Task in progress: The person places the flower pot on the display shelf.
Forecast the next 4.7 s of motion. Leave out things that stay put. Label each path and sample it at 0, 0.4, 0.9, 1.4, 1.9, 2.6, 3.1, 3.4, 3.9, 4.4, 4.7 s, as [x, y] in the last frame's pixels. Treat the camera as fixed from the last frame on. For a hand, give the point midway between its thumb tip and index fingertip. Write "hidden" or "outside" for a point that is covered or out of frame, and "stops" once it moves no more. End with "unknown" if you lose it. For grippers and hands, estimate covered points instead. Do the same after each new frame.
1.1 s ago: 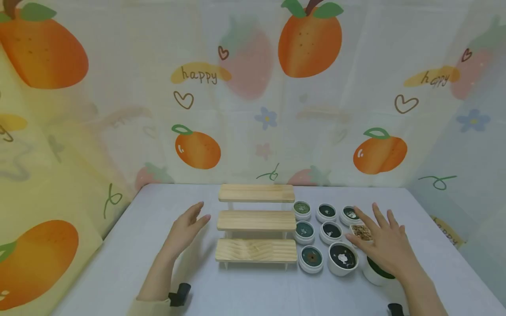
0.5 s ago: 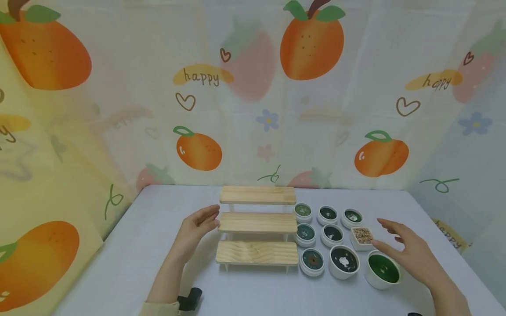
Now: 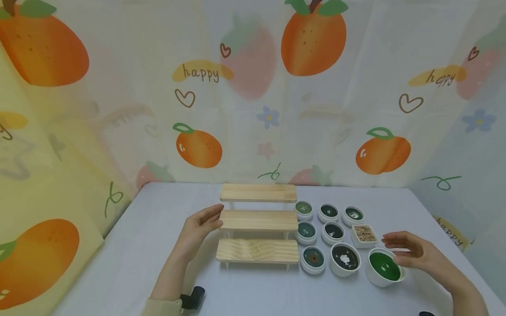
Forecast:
white pot with bright green filling: [383, 268] [383, 268] [384, 267] [384, 266] [387, 258] [373, 225] [335, 205] [317, 197] [286, 185] [256, 179] [243, 177]
right hand: [381, 243] [379, 255] [378, 260] [377, 260] [381, 252] [367, 221] [329, 203] [310, 194] [281, 182] [250, 177] [237, 174]

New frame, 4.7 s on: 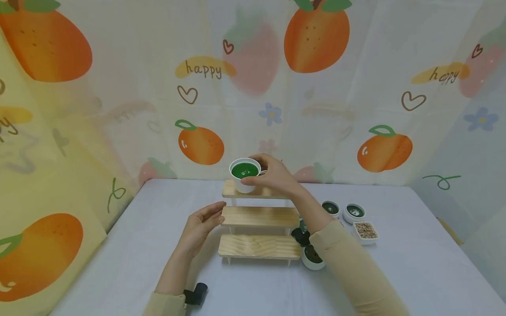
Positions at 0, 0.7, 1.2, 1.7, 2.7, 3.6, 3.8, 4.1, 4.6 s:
right hand: [239, 171] [231, 171] [231, 171] [235, 170] [278, 168] [313, 207] [319, 216] [330, 228] [339, 239]

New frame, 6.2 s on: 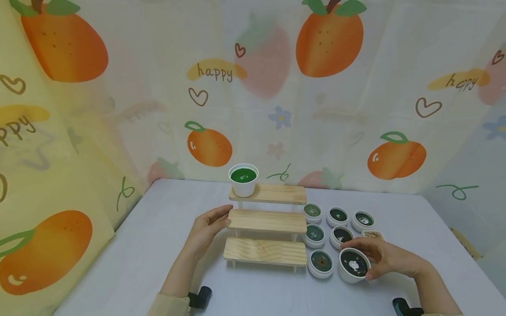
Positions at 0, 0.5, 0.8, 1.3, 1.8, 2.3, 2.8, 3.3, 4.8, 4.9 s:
white pot with black filling and white patch: [354, 265] [354, 263] [356, 257] [352, 244] [344, 226] [332, 211] [314, 200] [295, 187] [274, 180] [274, 181]
right hand: [348, 258] [349, 257] [351, 251] [347, 237] [339, 218] [326, 204] [306, 194] [289, 181] [269, 174] [270, 174]

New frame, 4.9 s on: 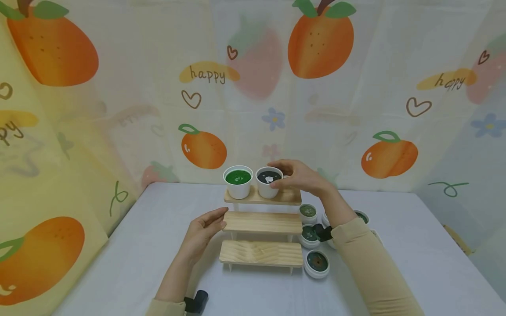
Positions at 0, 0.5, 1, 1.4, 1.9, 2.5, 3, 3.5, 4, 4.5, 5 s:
right hand: [264, 175] [265, 174] [276, 170] [293, 170] [308, 176] [318, 196] [320, 224] [318, 242] [314, 251] [312, 257] [311, 260]

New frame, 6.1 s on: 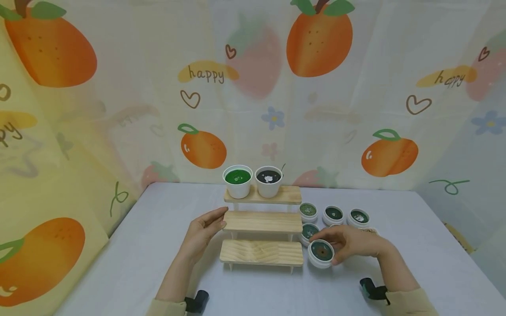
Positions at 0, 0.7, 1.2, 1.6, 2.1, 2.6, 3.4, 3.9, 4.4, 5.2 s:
small round pot with teal filling and brown center: [321, 254] [322, 209] [311, 191] [300, 184] [295, 184] stops
right hand: [315, 250] [317, 207] [304, 189] [295, 181] [290, 181] [288, 182] [302, 181] [323, 192] [347, 201] [369, 221]

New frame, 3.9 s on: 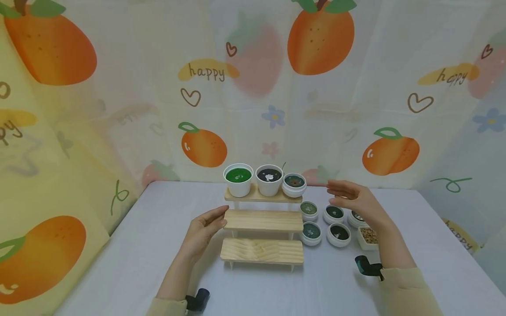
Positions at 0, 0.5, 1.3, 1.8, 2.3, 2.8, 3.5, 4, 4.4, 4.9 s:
square white pot with pebbles: [368, 238] [368, 238] [368, 238] [368, 238] [368, 238] [371, 238] [371, 238] [374, 237] [371, 226] [355, 216]
right hand: [324, 190] [348, 199] [370, 219] [371, 227] [370, 233] [369, 234] [369, 233] [372, 232] [370, 220] [355, 210]

